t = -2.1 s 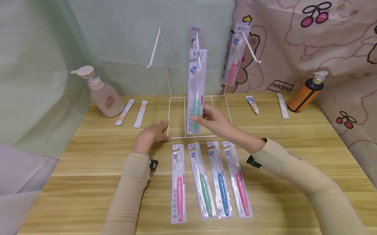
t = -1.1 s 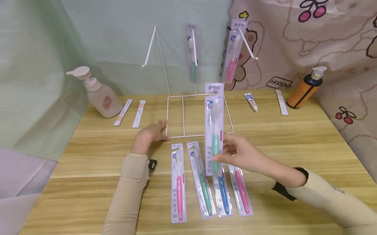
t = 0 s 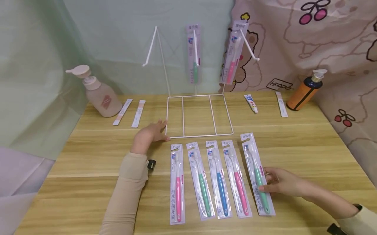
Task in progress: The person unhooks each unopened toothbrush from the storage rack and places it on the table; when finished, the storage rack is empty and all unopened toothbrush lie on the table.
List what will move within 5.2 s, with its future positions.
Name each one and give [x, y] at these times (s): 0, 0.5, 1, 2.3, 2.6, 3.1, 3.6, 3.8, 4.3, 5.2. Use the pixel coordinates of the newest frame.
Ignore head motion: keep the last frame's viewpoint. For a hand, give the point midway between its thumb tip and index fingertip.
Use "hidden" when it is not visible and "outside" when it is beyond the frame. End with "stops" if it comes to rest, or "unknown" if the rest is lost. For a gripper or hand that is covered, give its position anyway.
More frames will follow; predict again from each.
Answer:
packaged green toothbrush: [257, 174] [254, 176] [252, 177] [252, 181] stops
packaged green toothbrush: [194, 55] [194, 55] [194, 55] [194, 55] [194, 55] [194, 55] [194, 55] [195, 55] [194, 57] [193, 76]
right hand: [252, 183] [251, 187] [251, 190] [248, 167] [236, 142] [213, 105] [197, 78] [193, 69] [185, 70] [183, 94]

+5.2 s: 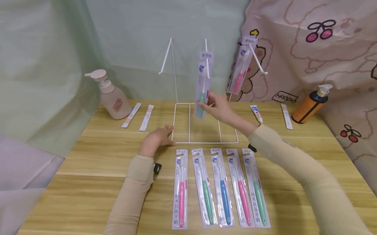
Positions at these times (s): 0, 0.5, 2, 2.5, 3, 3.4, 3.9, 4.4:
packaged green toothbrush: [204, 85] [206, 104] [259, 153] [276, 172] [275, 186] [271, 188] stops
right hand: [193, 100] [198, 123] [252, 165] [270, 179] [269, 192] [272, 196] [271, 185] [256, 137]

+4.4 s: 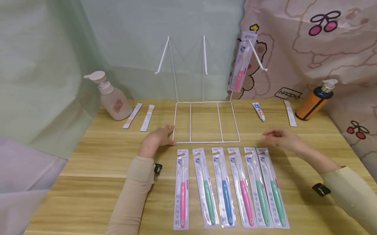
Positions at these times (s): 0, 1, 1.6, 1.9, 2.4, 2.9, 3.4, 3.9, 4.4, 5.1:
packaged pink toothbrush: [242, 63] [242, 62] [243, 64] [244, 69] [247, 80] [252, 91] [257, 99] [261, 102] [274, 109] [287, 151]
right hand: [257, 136] [234, 77] [231, 80] [231, 86] [233, 99] [237, 112] [245, 122] [248, 127] [260, 134] [283, 165]

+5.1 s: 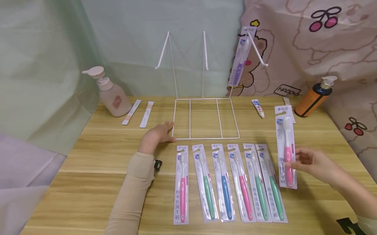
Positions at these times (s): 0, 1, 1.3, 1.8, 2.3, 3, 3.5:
packaged pink toothbrush: [286, 147] [291, 181] stops
right hand: [282, 161] [289, 188] [290, 190] [290, 176] [271, 126] [244, 81] [232, 66]

